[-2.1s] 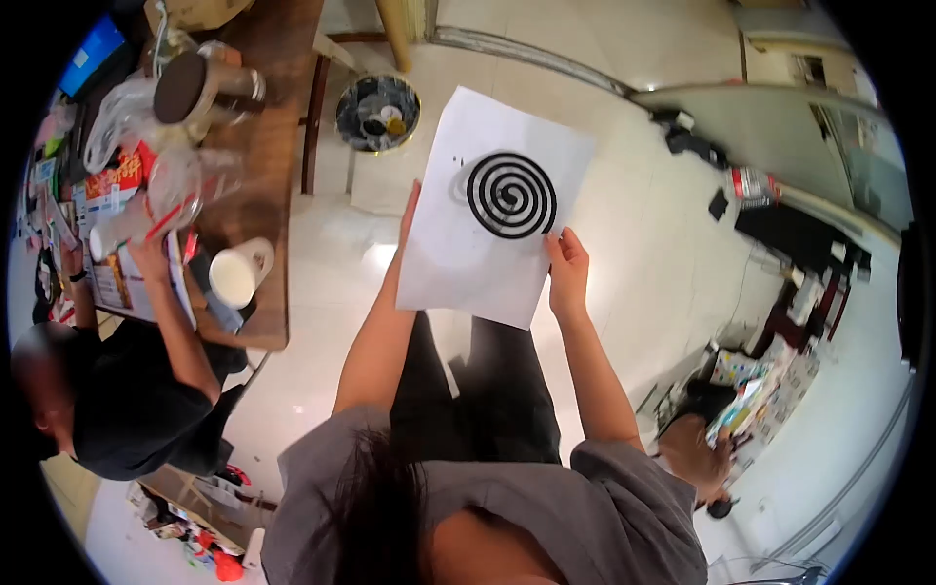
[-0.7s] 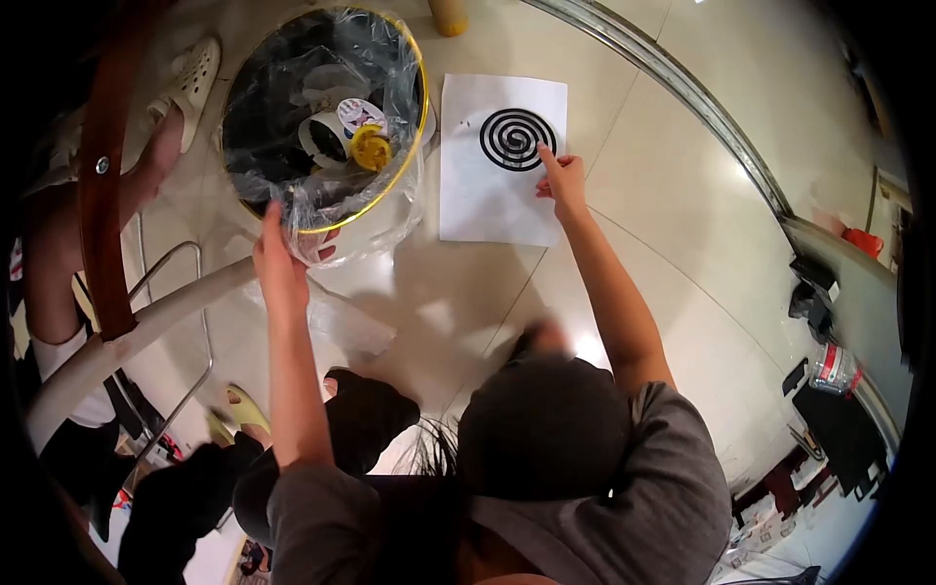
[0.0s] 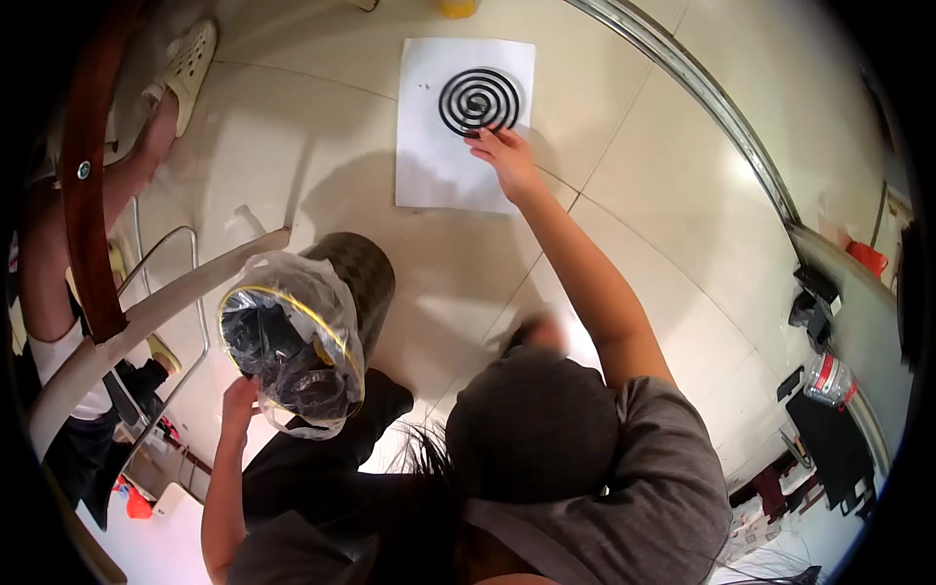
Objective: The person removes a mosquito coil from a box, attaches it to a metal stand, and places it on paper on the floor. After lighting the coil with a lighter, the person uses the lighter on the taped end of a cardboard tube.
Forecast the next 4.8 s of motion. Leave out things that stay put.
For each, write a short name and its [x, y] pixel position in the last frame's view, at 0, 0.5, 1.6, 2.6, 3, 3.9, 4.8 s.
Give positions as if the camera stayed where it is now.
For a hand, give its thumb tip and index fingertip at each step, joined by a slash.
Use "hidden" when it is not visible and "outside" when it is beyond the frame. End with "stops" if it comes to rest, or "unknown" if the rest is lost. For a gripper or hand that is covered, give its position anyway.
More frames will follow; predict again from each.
black mosquito coil on metal stand: [480, 102] [440, 95] [449, 97] stops
yellow-rimmed trash bin with plastic liner: [304, 333] [330, 338] stops
left hand: [250, 379]/[255, 379] [398, 132]/[399, 118] [438, 105]/[440, 99] [440, 101]/[442, 95] [440, 104]/[443, 96] [506, 166]/[510, 111] [207, 457]/[197, 442]
right hand: [483, 129]/[476, 130] [452, 122]/[444, 122] [457, 117]/[449, 120] [458, 116]/[448, 120] [457, 115]/[447, 121] [497, 124]/[460, 121] unknown

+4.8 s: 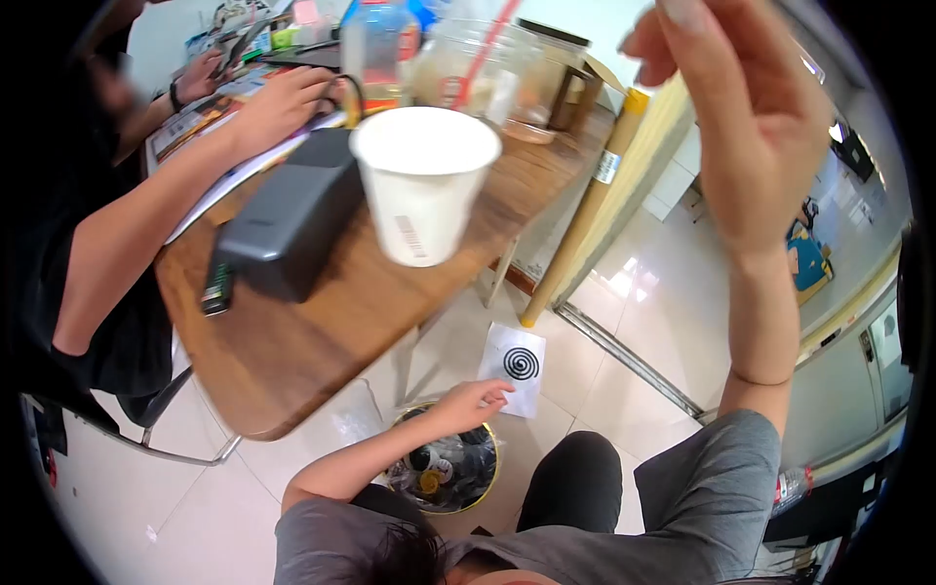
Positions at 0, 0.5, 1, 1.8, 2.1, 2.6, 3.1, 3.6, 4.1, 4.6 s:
black lighter: [218, 281] [218, 281] [466, 363] [561, 386] [561, 388] [544, 383] stops
left hand: [502, 404]/[511, 389] [499, 435]/[511, 422] unknown
right hand: [661, 16]/outside [197, 248]/[187, 245] unknown

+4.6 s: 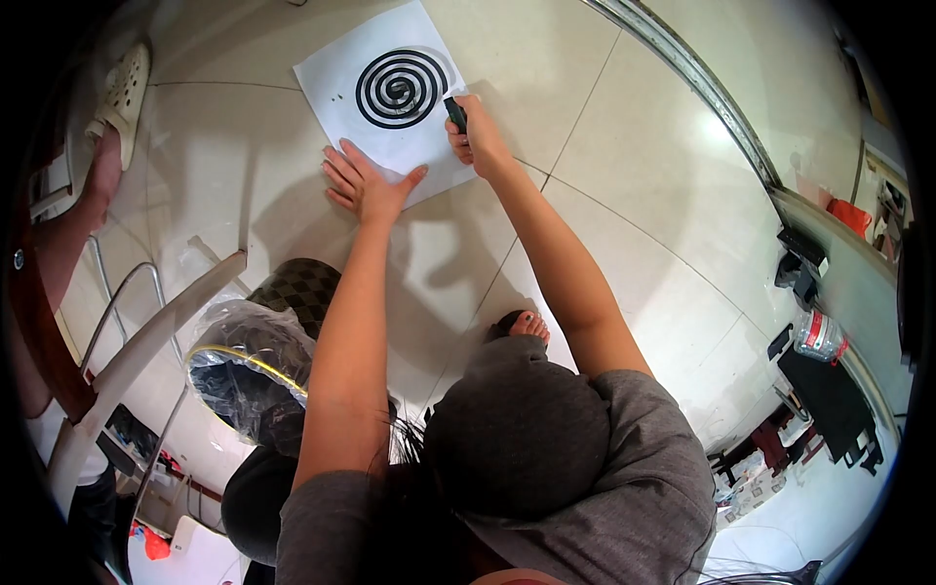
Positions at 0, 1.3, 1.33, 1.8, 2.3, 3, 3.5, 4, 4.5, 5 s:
black lighter: [456, 116] [456, 115] [456, 115] [456, 115] [456, 117] [456, 116] [451, 117] [506, 113] [497, 142] [515, 174]

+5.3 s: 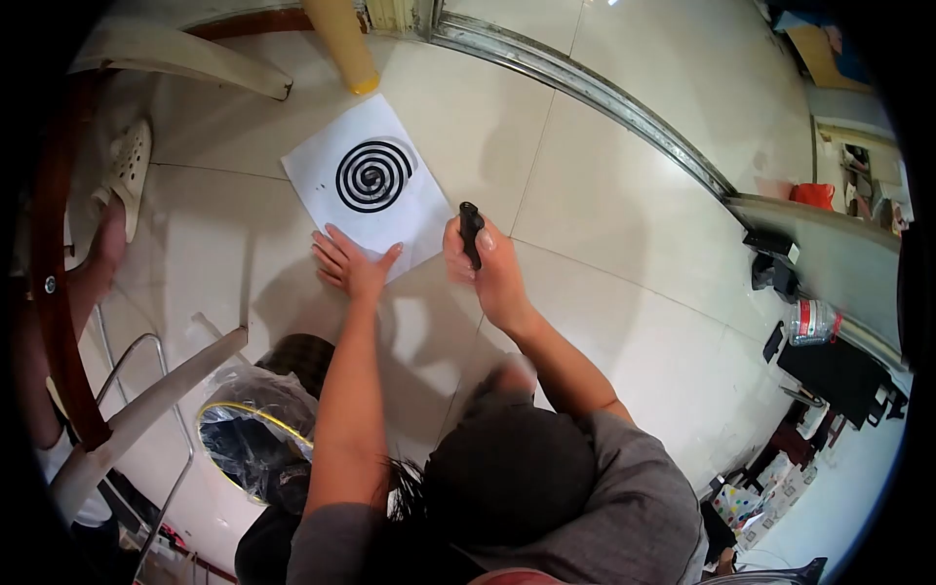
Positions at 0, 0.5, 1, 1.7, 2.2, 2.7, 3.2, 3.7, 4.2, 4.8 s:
black lighter: [469, 234] [510, 192] [442, 175] [430, 187] stops
right hand: [480, 220]/[457, 251] [538, 186]/[518, 214] [438, 177]/[447, 197] [419, 189]/[438, 192] [421, 191]/[436, 190] [419, 193]/[433, 190] [425, 199]/[438, 191] [427, 198]/[444, 194] [424, 200]/[443, 194] [416, 190]/[440, 192]

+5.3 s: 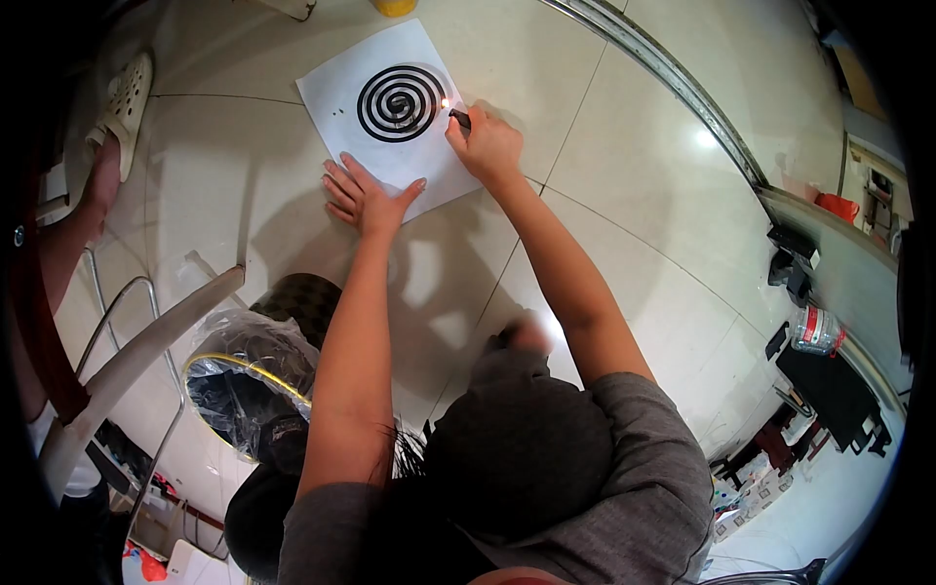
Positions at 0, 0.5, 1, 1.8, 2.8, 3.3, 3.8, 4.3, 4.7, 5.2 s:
red lighter: hidden hidden hidden hidden hidden hidden [537, 122] [466, 143] [456, 129] [453, 126]

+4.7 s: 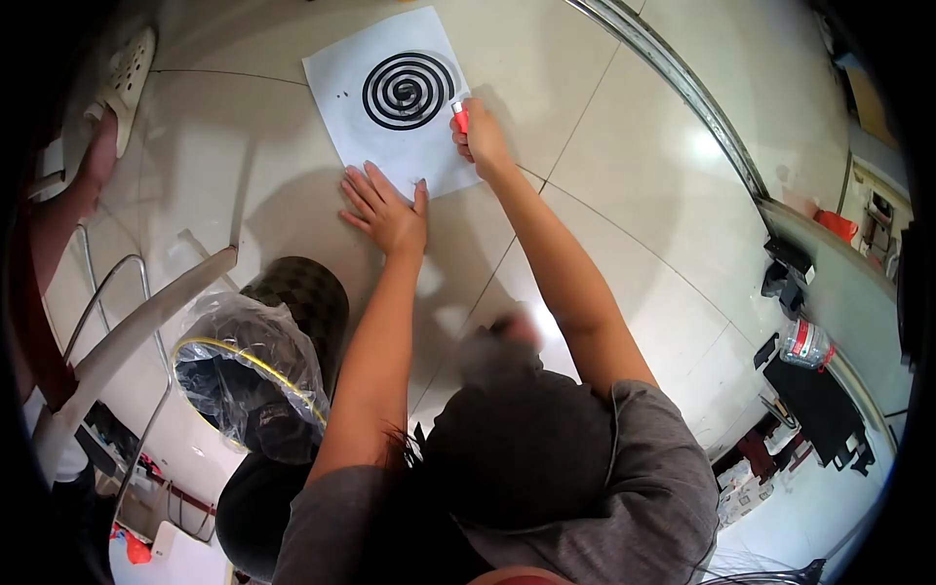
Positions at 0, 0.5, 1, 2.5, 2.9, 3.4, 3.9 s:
right hand: [468, 100]/[459, 131] [469, 104]/[454, 131] [468, 103]/[456, 127] [462, 114]/[480, 117] [454, 115]/[475, 119] [456, 116]/[474, 116] [449, 118]/[467, 118]

